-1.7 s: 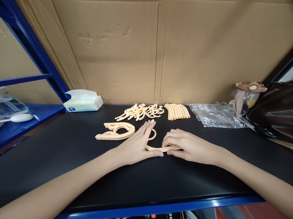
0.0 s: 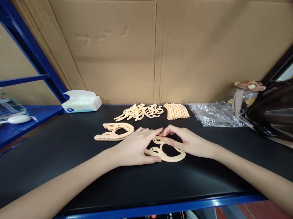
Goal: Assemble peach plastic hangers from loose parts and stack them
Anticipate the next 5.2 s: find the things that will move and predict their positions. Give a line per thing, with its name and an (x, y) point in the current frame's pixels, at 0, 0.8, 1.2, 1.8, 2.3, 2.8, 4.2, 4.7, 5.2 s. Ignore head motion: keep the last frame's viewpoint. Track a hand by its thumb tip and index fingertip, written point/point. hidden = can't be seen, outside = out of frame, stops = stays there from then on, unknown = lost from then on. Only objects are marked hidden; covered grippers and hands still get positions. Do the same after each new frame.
folded peach plastic hanger: (165, 150) (157, 131) (155, 139) (120, 122) (116, 127) stops
left hand: (159, 160)/(164, 132) (156, 143)/(156, 120) (158, 154)/(165, 128) (123, 127)/(129, 114) (115, 131)/(127, 123) (114, 133)/(130, 122) unknown
right hand: (167, 141)/(165, 140) (171, 128)/(177, 136) (167, 138)/(172, 142) (168, 134)/(165, 137) (167, 136)/(165, 139) (168, 137)/(165, 140) (187, 110)/(184, 112) (190, 113)/(189, 116) (193, 112)/(194, 112)

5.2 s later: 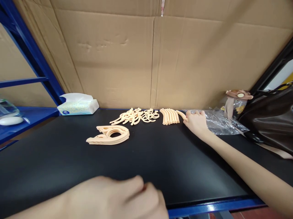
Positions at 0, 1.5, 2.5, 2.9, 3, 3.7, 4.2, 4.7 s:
curved peach hanger arm: (181, 116) (156, 137) stops
curved peach hanger arm: (183, 114) (156, 134) stops
notched peach hanger end piece: hidden hidden hidden (120, 119) (120, 117) (129, 95) (153, 125) (156, 141)
notched peach hanger end piece: hidden hidden hidden (122, 121) (121, 119) (133, 103) (155, 134) (153, 146)
left hand: (148, 212)/(149, 209) (149, 141)/(154, 138) (128, 115)/(124, 111) (123, 121)/(121, 118) (123, 120)/(121, 118) (129, 104)/(128, 109) (153, 132)/(151, 142) (155, 143)/(158, 141)
right hand: (187, 118)/(188, 118) (165, 137)/(163, 138) (164, 139)/(162, 137) (164, 139)/(162, 138) (164, 139)/(162, 138) (164, 136)/(161, 131) (165, 127)/(166, 133) (168, 146)/(163, 138)

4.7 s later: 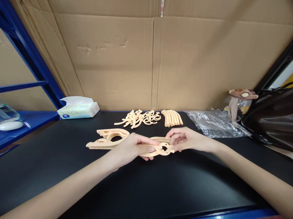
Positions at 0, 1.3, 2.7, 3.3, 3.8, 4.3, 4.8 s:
notched peach hanger end piece: (159, 147) (156, 152) stops
notched peach hanger end piece: (157, 153) (156, 159) stops
peach hanger hook: hidden hidden hidden (153, 112) (162, 126) (152, 136) (156, 140)
left hand: (158, 148)/(161, 146) (155, 163)/(146, 165) (146, 121)/(146, 123) (148, 118)/(148, 121) (160, 132)/(157, 136) (151, 136)/(149, 140) (151, 140)/(149, 141)
right hand: (172, 150)/(167, 142) (166, 156)/(163, 151) (168, 146)/(164, 146) (168, 146)/(165, 146) (172, 134)/(167, 122) (165, 145)/(164, 149) (165, 139)/(161, 148)

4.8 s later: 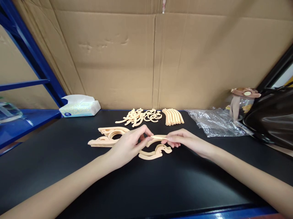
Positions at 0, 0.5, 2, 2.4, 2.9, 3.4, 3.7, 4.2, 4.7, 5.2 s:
curved peach hanger arm: (159, 140) (160, 139) (138, 160) (134, 164) (144, 153) (150, 149) (157, 150) (159, 151) (159, 153) (156, 145)
peach hanger hook: (157, 137) (165, 122) (172, 125) (172, 125) (171, 126) stops
left hand: (152, 138)/(151, 139) (151, 144)/(147, 145) (149, 126)/(149, 131) (159, 139)/(160, 149) (162, 148)/(155, 161) (154, 149)/(149, 156) (159, 152)/(149, 161) (159, 155)/(153, 158) (159, 156)/(154, 156) (158, 148)/(152, 152)
right hand: (167, 137)/(162, 146) (171, 127)/(168, 130) (172, 131)/(170, 134) (172, 133)/(170, 136) (170, 136)/(170, 134) (169, 136)/(170, 133) (169, 138)/(167, 130) (169, 137)/(164, 131) (168, 138)/(167, 133) (167, 138)/(167, 132)

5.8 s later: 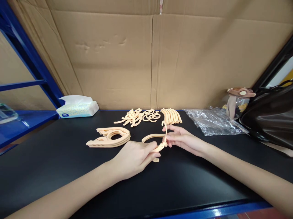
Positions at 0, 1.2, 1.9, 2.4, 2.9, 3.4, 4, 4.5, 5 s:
curved peach hanger arm: (156, 150) (148, 151) (133, 156) (130, 156) (131, 160) (132, 157) (134, 155) (131, 157) (135, 155)
curved peach hanger arm: (156, 136) (156, 136) (162, 132) (161, 139) (162, 138) (161, 140) (161, 142) (162, 141) (162, 143)
peach hanger hook: (166, 128) (167, 129) (150, 123) (147, 123) (151, 125) (152, 125) (151, 123) (153, 126) (155, 124)
left hand: (158, 153)/(150, 157) (154, 152)/(154, 154) (153, 136)/(154, 139) (151, 132)/(154, 133) (152, 136)/(157, 137) (153, 137)/(157, 139) (152, 135)/(156, 136) (152, 136)/(158, 138) (155, 140)/(158, 140)
right hand: (165, 137)/(163, 132) (163, 138)/(166, 133) (169, 131)/(162, 129) (163, 139)/(165, 139) (164, 139)/(165, 138) (163, 141)/(164, 140) (163, 143)/(166, 142) (163, 143)/(166, 140) (164, 143)/(169, 143)

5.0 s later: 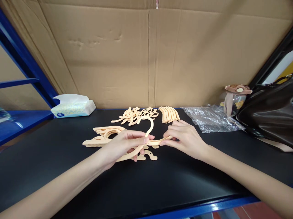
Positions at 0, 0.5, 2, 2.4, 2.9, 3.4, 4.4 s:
curved peach hanger arm: (131, 154) (137, 150) (165, 147) (172, 148) (171, 147) (162, 142) (160, 146)
curved peach hanger arm: (160, 142) (159, 143) (163, 130) (166, 132) (161, 134) (169, 125) (165, 123)
notched peach hanger end piece: (142, 158) (142, 158) (142, 158) (145, 154) (142, 156) (145, 139) (146, 147)
peach hanger hook: (152, 123) (153, 123) (163, 136) (168, 137) (167, 133) (167, 129) (164, 127)
left hand: (152, 138)/(155, 138) (151, 139)/(155, 141) (151, 147)/(153, 147) (151, 154)/(150, 147) (145, 158)/(149, 157) (149, 142)/(146, 144) (152, 151)/(143, 153)
right hand: (161, 141)/(167, 141) (161, 143)/(170, 145) (176, 134)/(169, 132) (178, 131)/(171, 132) (166, 149)/(168, 144) (163, 143)/(165, 146) (160, 150)/(160, 150)

